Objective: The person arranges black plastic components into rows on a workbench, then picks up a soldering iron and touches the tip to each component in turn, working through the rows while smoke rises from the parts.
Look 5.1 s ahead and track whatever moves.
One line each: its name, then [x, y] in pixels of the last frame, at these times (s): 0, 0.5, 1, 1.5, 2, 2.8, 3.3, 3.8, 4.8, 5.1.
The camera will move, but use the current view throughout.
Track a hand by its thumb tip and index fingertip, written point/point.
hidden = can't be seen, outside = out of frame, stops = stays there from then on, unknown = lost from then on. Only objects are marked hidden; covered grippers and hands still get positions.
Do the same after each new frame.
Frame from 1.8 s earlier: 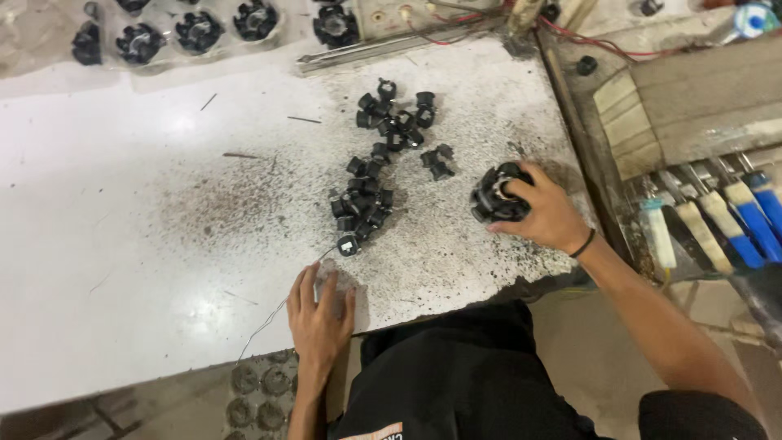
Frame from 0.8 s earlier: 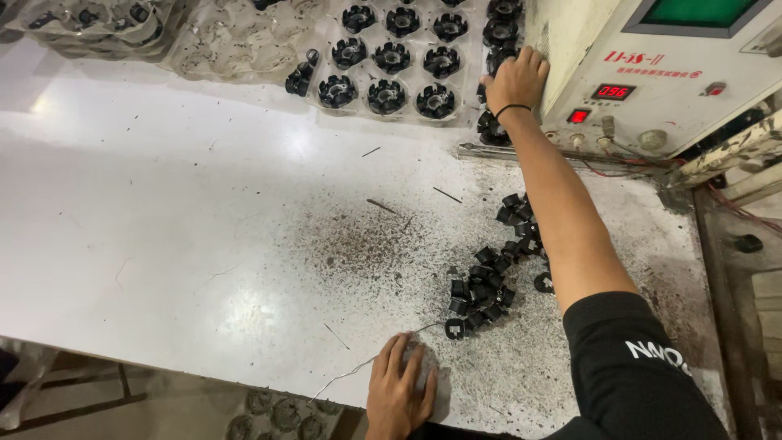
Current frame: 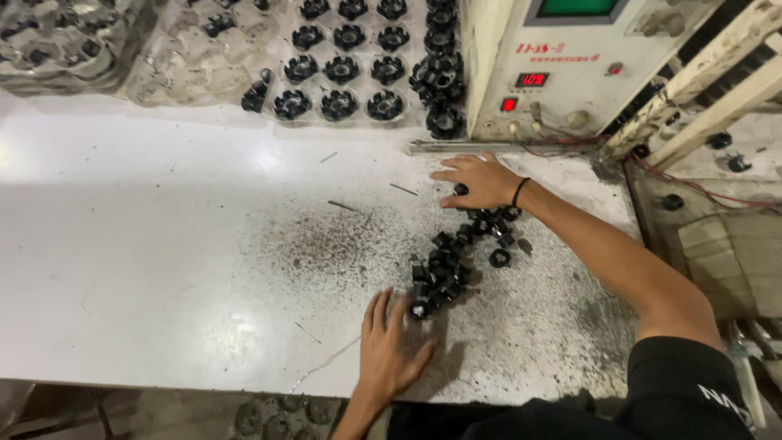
small black plastic bobbin: hidden hidden hidden hidden [517, 233] [495, 237] [495, 245] [493, 241] [491, 228] [489, 227]
small black plastic bobbin: hidden hidden hidden hidden [532, 269] [500, 249] [505, 259] [499, 254] [488, 245] [488, 245]
left hand: [430, 343]/[403, 295] [502, 275]/[473, 213] [548, 284]/[531, 221] [359, 237]/[344, 215] [510, 236]/[519, 221] [493, 232]/[509, 223] [490, 251]/[502, 238] [485, 252]/[498, 237] [487, 265]/[502, 234] [485, 264]/[500, 235]
right hand: [441, 201]/[431, 173] [479, 233]/[471, 202] [561, 220]/[559, 187] [513, 286]/[512, 248] [533, 282]/[534, 265] [498, 252]/[510, 257] [505, 271]/[509, 253] [496, 293]/[493, 271] [501, 293]/[496, 277] [491, 284]/[496, 279]

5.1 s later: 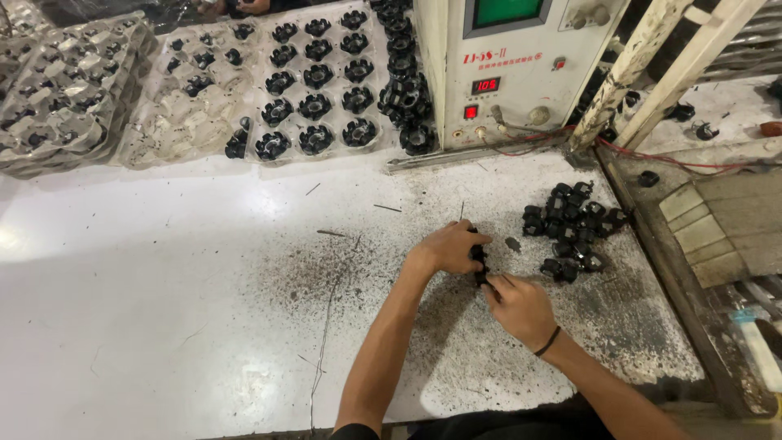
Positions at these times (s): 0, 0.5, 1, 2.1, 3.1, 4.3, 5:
small black plastic bobbin: [481, 277] hidden hidden hidden hidden [476, 262] [476, 262]
small black plastic bobbin: hidden [516, 237] hidden hidden hidden [478, 276] [478, 276]
small black plastic bobbin: hidden hidden [517, 282] [482, 292] stops
small black plastic bobbin: hidden hidden hidden [513, 247] [484, 305] stops
left hand: [478, 270]/[489, 240] [482, 287]/[488, 231] [478, 291]/[490, 236] [482, 296]/[496, 225] [480, 305]/[498, 234] [482, 316]/[485, 309] [489, 340]/[487, 330]
right hand: [485, 289]/[490, 283] [525, 248]/[515, 233] [514, 295]/[513, 279] [513, 270]/[510, 262] [533, 292]/[533, 276] [499, 342]/[504, 335] [566, 308]/[551, 279]

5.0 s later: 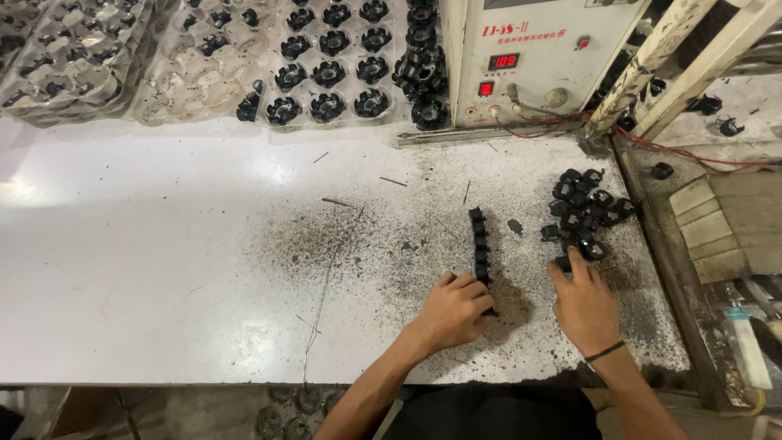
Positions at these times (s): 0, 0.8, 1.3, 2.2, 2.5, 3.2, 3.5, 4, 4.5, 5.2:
small black plastic bobbin: [563, 263] [487, 328] stops
small black plastic bobbin: hidden hidden hidden hidden [533, 264] [523, 237] [518, 225] [497, 205] stops
small black plastic bobbin: hidden hidden hidden hidden hidden hidden hidden hidden [518, 231] [501, 228]
left hand: [486, 318]/[484, 308] [481, 312]/[483, 304] [488, 327]/[487, 313] [466, 229]/[472, 215] [485, 204]/[489, 196] [479, 201]/[481, 189] [479, 197]/[482, 185] [480, 196]/[482, 182] [494, 207]/[499, 189] [497, 207]/[505, 199]
right hand: [565, 294]/[553, 265] [494, 343]/[495, 335] [555, 273]/[560, 252] [535, 264]/[541, 243] [524, 273]/[530, 261] [524, 228]/[531, 216] [526, 231]/[523, 220] [506, 204]/[505, 194] [523, 242]/[525, 223] [511, 233]/[514, 236]

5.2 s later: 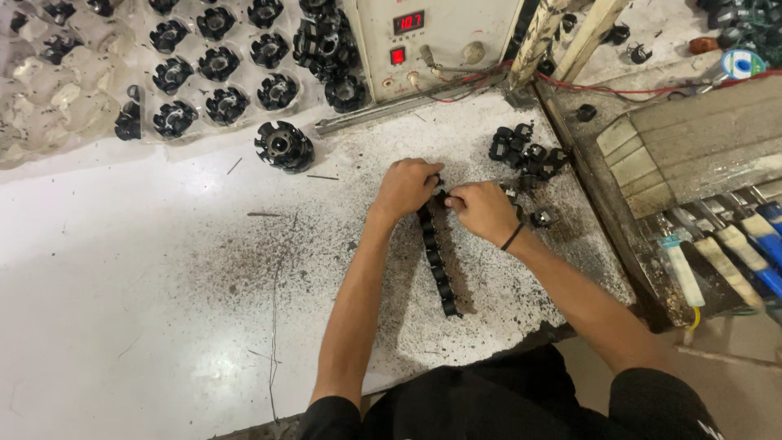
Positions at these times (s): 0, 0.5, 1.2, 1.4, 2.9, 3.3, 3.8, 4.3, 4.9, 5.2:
small black plastic bobbin: hidden hidden [458, 217] [443, 202] hidden hidden hidden hidden hidden hidden
small black plastic bobbin: hidden hidden hidden hidden hidden [495, 234] [483, 246] [456, 237] hidden hidden
small black plastic bobbin: hidden hidden [540, 217] [540, 217] [540, 217] [540, 217] [540, 217] [540, 217] [501, 265] [459, 252]
left hand: [435, 179]/[442, 168] [437, 196]/[450, 174] [440, 193]/[451, 176] [439, 194]/[449, 178] [447, 208]/[457, 176] [453, 219]/[456, 167] [450, 228]/[451, 173] [449, 230]/[447, 179] [448, 247]/[454, 175] [447, 247]/[451, 180]
right hand: [454, 202]/[458, 204] [489, 175]/[481, 156] [455, 221]/[460, 210] [446, 207]/[455, 204] [459, 218]/[463, 215] [489, 238]/[495, 225] [474, 258]/[487, 235] [455, 246]/[458, 240] [505, 267]/[505, 261] [462, 264]/[469, 265]

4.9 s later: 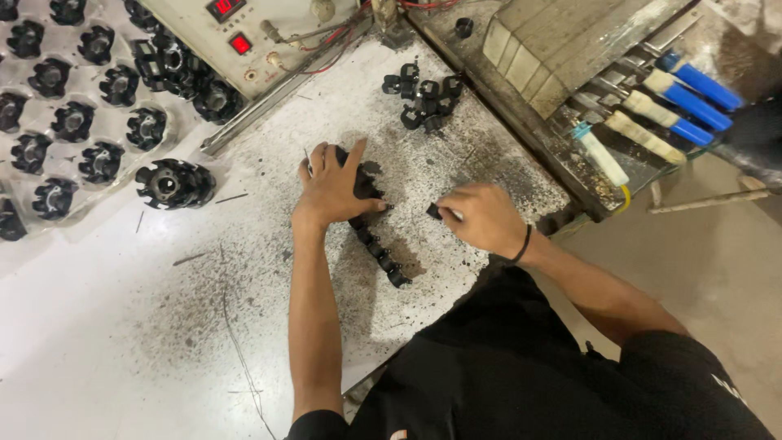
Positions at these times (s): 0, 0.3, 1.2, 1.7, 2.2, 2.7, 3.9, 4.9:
small black plastic bobbin: [436, 211] [391, 215] [384, 215] stops
small black plastic bobbin: hidden hidden [421, 171] [399, 229] hidden hidden [393, 230] [393, 230]
small black plastic bobbin: hidden hidden [393, 164] [393, 164] [381, 182] [418, 223] [402, 251] [403, 245]
left hand: [384, 213]/[363, 139] [385, 213]/[363, 145] [381, 205]/[351, 139] [390, 223]/[388, 216] [409, 235]/[405, 228] [403, 235]/[401, 227] [301, 229]/[291, 223] [323, 229]/[318, 221]
right hand: [442, 211]/[439, 205] [400, 224]/[407, 223] [432, 181]/[417, 172] [409, 238]/[415, 234] [398, 181]/[390, 166] [450, 221]/[428, 205] [422, 254]/[426, 245] [643, 139]/[655, 123]

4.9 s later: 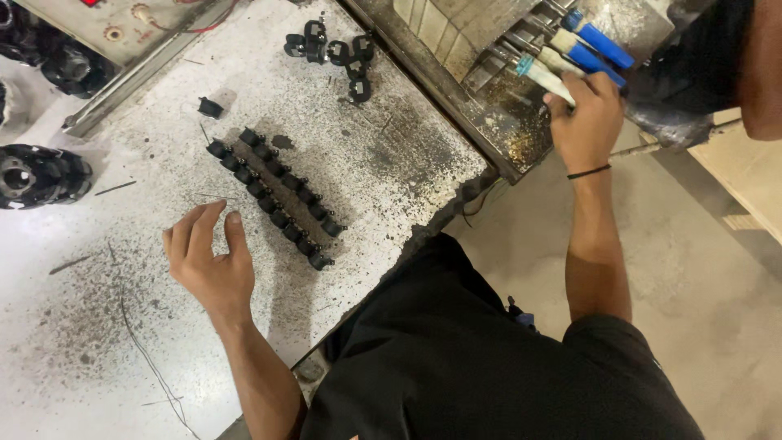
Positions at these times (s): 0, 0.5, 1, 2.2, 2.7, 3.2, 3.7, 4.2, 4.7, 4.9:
small black plastic bobbin: [359, 90] [359, 90] [359, 90] [359, 90] [359, 90] [359, 90] [351, 73] [353, 110] [347, 126] [343, 122]
left hand: [230, 214]/[222, 206] [242, 212]/[237, 203] [249, 201]/[237, 192] [255, 179]/[247, 173] [259, 172]/[253, 166] [270, 173]/[262, 166] [257, 172]/[249, 164] [225, 110]/[212, 95] [250, 126]/[249, 108] [259, 129]/[252, 109]
right hand: [551, 100]/[561, 84] [519, 152]/[518, 142] [532, 142]/[532, 126] unknown

